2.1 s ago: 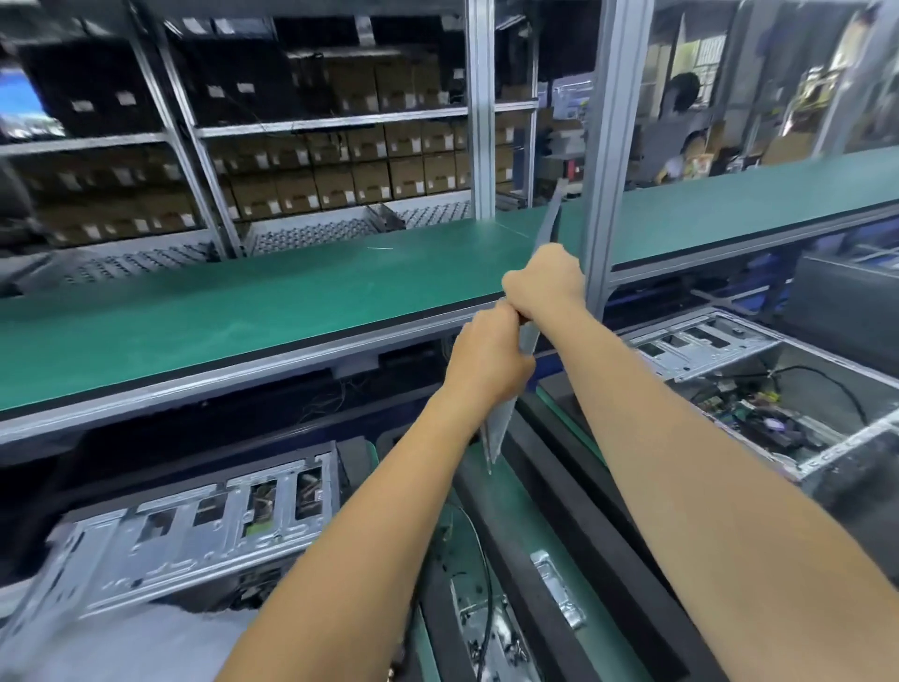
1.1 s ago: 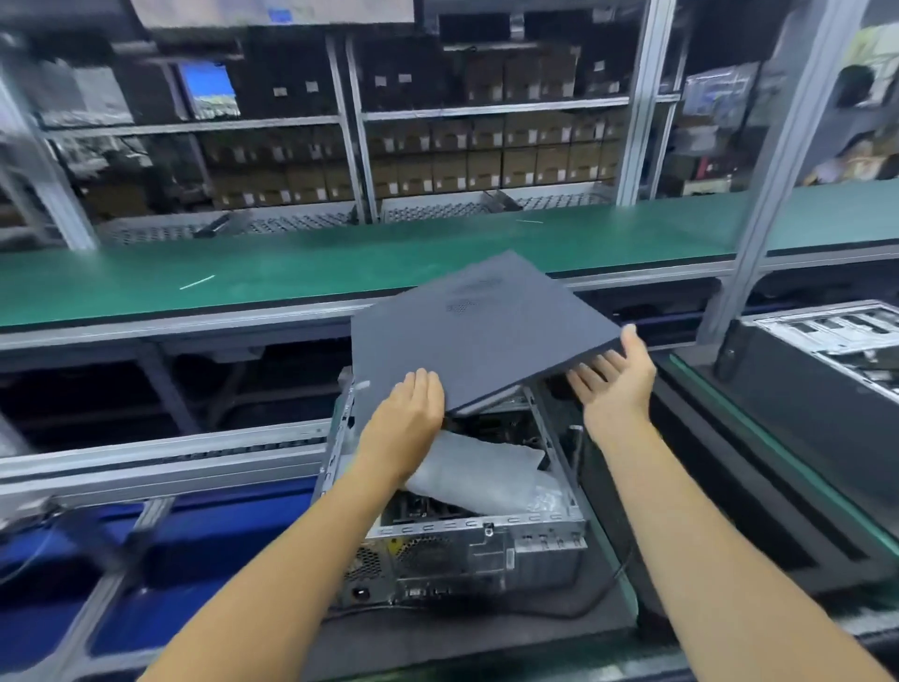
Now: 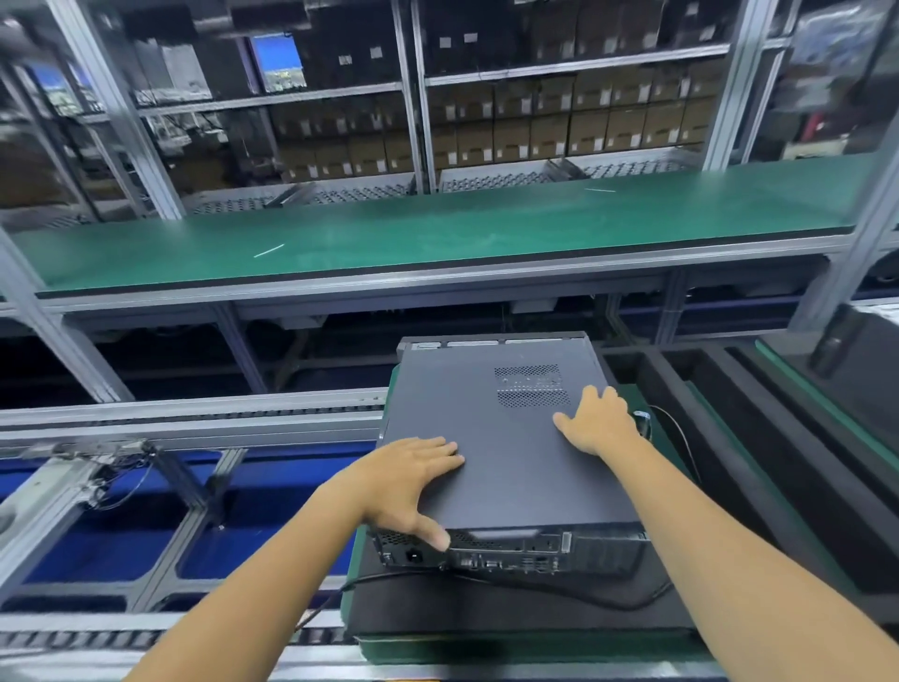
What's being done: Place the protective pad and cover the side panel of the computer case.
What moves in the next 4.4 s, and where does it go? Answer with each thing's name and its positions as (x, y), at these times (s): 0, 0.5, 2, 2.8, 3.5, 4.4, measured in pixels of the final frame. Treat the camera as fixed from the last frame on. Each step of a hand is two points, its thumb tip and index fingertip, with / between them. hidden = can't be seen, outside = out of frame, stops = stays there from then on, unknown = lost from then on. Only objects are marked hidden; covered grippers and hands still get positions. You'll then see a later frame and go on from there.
left hand: (452, 537)/(462, 447) (445, 421)/(419, 392) (437, 425)/(408, 397) (437, 420)/(422, 401) (443, 410)/(417, 392) (447, 411)/(419, 390)
right hand: (555, 409)/(586, 396) (548, 418)/(590, 394) (504, 541)/(460, 460) (485, 544)/(455, 466) (479, 550)/(463, 455) (497, 508)/(504, 436)

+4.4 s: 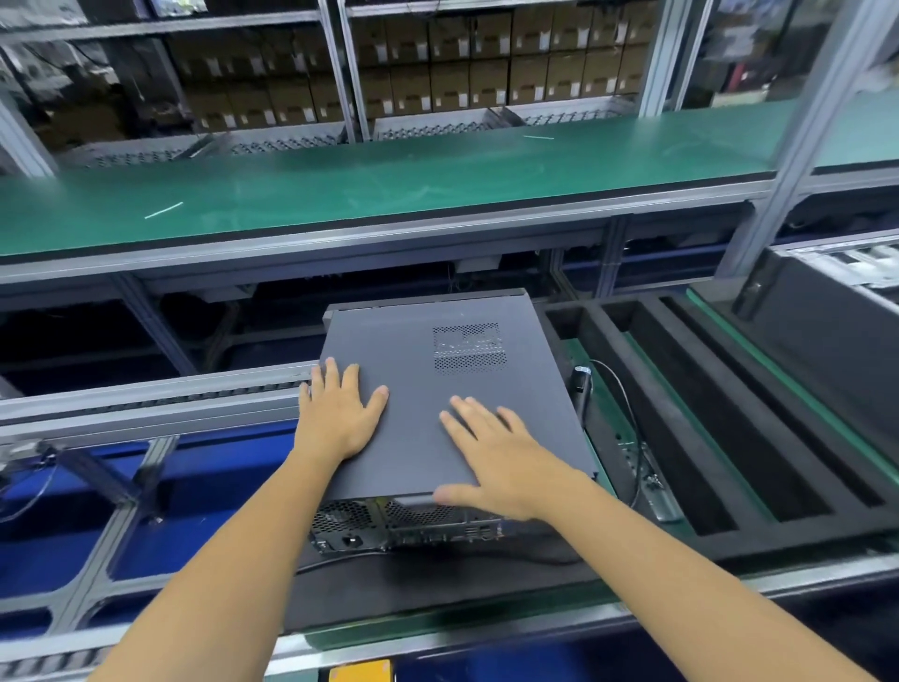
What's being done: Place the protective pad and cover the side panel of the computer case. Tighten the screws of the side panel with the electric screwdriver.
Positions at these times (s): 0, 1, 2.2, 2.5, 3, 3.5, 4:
gray vented side panel: (442, 391) (436, 379) (434, 374) (436, 373) (439, 377) (418, 395) (418, 395)
left hand: (377, 384)/(347, 363) (349, 472)/(309, 442) (319, 486)/(309, 472) (302, 484)/(308, 477) (326, 484)/(339, 461) (634, 417)/(647, 420) (648, 436)/(648, 434)
right hand: (433, 487)/(439, 408) (498, 469)/(515, 408) (556, 469)/(561, 418) (563, 468)/(563, 415) (584, 456)/(575, 438) (699, 416)/(686, 432) (679, 417)/(667, 425)

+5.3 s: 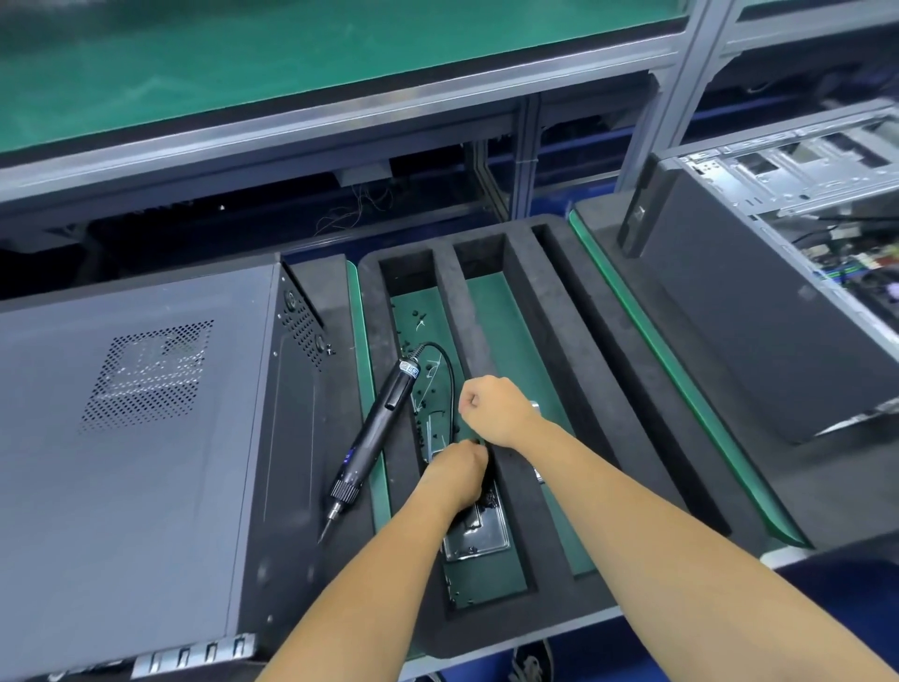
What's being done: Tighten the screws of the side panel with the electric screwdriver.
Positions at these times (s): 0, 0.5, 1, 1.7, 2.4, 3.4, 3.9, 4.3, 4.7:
black electric screwdriver: (372, 436) (372, 436) (359, 456) (389, 366) (159, 595) outside outside outside outside
small screw: hidden hidden hidden hidden (120, 381) outside outside outside outside
left hand: (458, 466)/(468, 465) (466, 466)/(471, 460) (436, 435)/(430, 425) (444, 409)/(433, 420) (145, 374)/(110, 371) outside outside outside outside
right hand: (481, 400)/(468, 412) (479, 400)/(467, 411) (388, 420)/(348, 400) (395, 380)/(426, 355) (133, 499)/(180, 515) outside outside outside outside

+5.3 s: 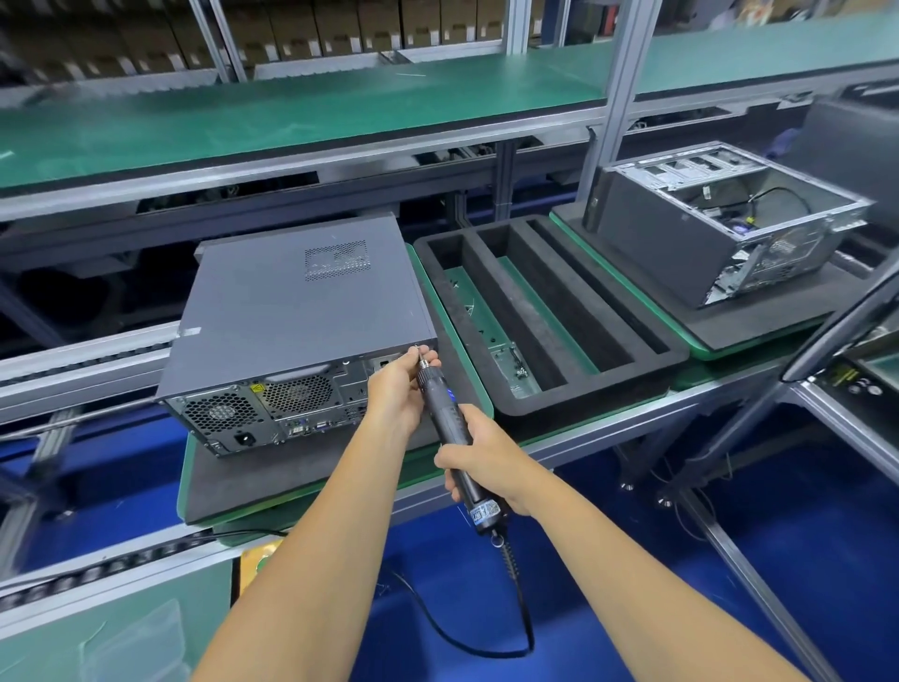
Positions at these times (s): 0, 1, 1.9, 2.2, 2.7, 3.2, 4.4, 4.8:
black electric screwdriver: (455, 443) (459, 446) (542, 331) (537, 324) (531, 316) (538, 315) stops
left hand: (419, 351)/(431, 351) (437, 355)/(443, 355) (497, 299)/(511, 299) (495, 335)/(497, 335) (497, 344)/(496, 350) (501, 348)/(502, 349) (498, 342)/(505, 345) (502, 333)/(507, 335)
right hand: (435, 456)/(433, 425) (436, 449)/(435, 439) (532, 342)/(532, 325) (527, 331)/(530, 322) (522, 326)/(524, 319) (528, 324)/(528, 319) stops

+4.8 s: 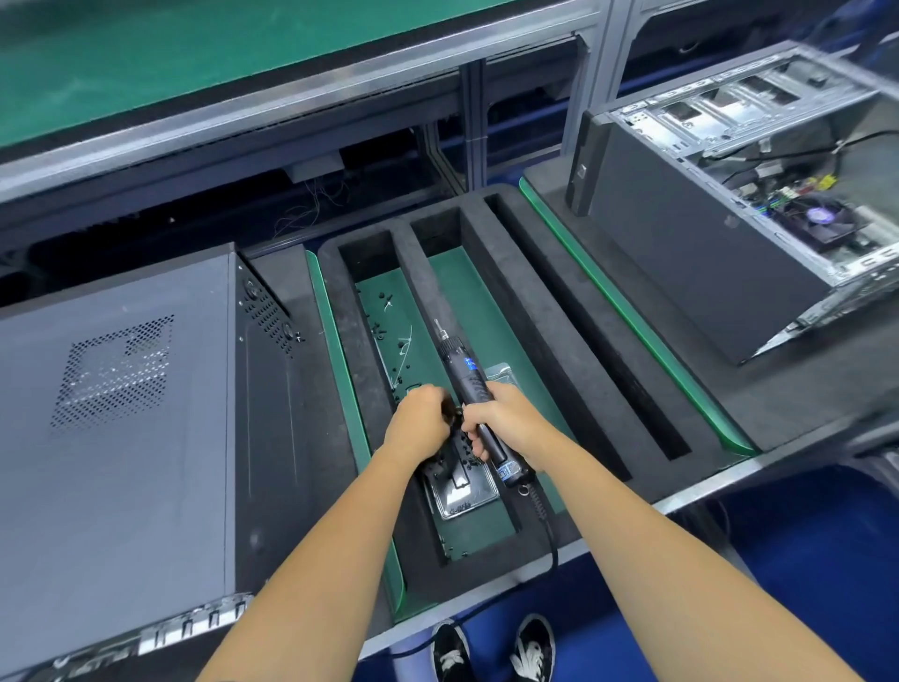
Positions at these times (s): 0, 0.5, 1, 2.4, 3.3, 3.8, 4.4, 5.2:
black electric screwdriver: (483, 411) (484, 408) (485, 407) (447, 420) outside outside outside outside
small screw: hidden hidden hidden (384, 311) outside outside outside outside
left hand: (436, 417)/(444, 416) (428, 433)/(439, 427) (432, 435)/(441, 430) (385, 294)/(378, 298) outside outside outside outside
right hand: (467, 427)/(468, 413) (468, 425)/(470, 411) (467, 424)/(470, 412) (431, 448)/(433, 425) outside outside outside outside

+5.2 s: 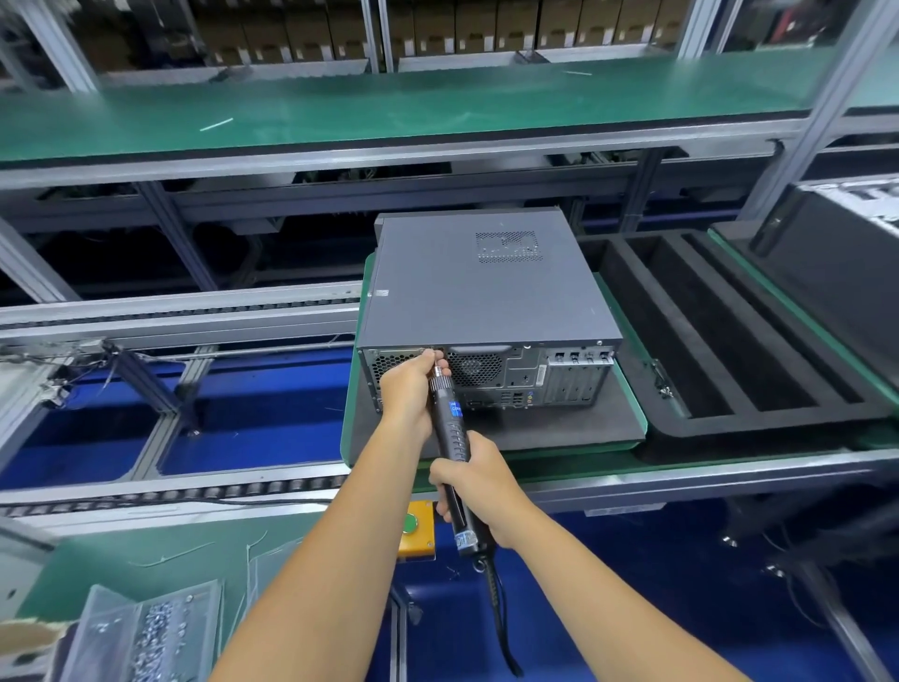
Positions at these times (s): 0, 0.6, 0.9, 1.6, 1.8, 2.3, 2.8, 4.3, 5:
black electric screwdriver: (455, 457) (448, 456) (447, 455) (448, 449) (450, 450) (456, 453) (463, 455) (711, 327) (694, 324)
left hand: (434, 353)/(444, 355) (427, 352)/(439, 355) (430, 353)/(438, 354) (435, 351)/(437, 355) (436, 350)/(438, 354) (434, 352)/(438, 354) (438, 351)/(438, 358) (660, 328)/(662, 329) (637, 355)/(638, 360)
right hand: (431, 475)/(437, 453) (419, 468)/(429, 449) (418, 466)/(426, 449) (419, 459)/(421, 446) (419, 460)/(421, 445) (421, 464)/(430, 450) (430, 464)/(440, 447) (696, 335)/(699, 329) (683, 331)/(687, 324)

